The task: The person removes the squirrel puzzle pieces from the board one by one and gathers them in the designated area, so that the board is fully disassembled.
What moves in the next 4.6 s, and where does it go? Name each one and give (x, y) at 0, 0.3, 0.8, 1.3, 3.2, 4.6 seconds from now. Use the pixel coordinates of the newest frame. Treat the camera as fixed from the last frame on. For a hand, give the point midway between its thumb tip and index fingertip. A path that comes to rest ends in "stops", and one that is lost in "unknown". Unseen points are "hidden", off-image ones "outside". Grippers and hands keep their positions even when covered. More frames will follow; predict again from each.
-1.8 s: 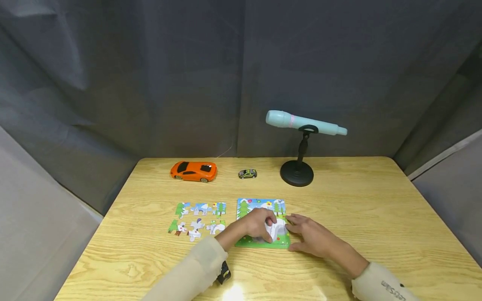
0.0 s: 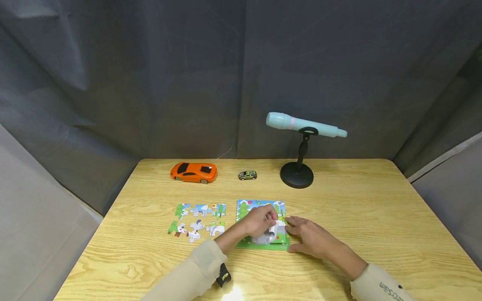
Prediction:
corner puzzle piece with tail base and grass: (278, 237) (255, 233) (229, 237) (216, 249) stops
left hand: (281, 219) (264, 213) (236, 222) (226, 234) (266, 233) (261, 226)

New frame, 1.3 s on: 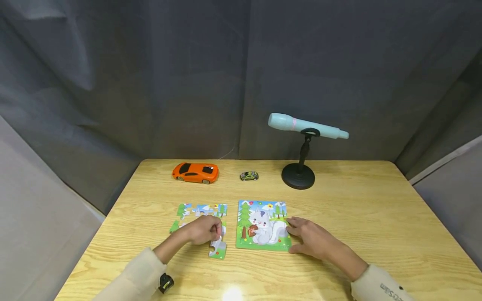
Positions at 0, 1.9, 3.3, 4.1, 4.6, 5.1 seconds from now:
puzzle piece with squirrel belly and feet: (262, 239) (262, 239) (258, 236) (208, 241) (193, 251) (195, 252)
left hand: (228, 235) (268, 233) (262, 226) (212, 228) (198, 240) (203, 238)

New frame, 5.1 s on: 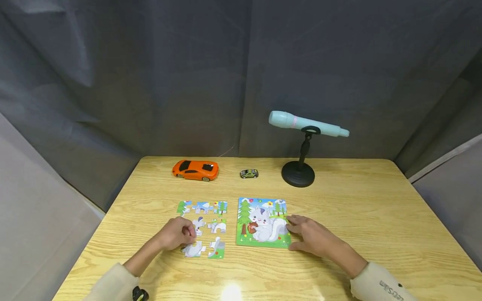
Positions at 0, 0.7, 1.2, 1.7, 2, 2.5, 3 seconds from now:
corner puzzle piece with tree trunk and acorn: (245, 234) (245, 234) (245, 234) (245, 235) (245, 232) (229, 227) (189, 232)
left hand: (203, 236) (246, 227) (256, 228) (257, 228) (257, 221) (236, 215) (199, 218)

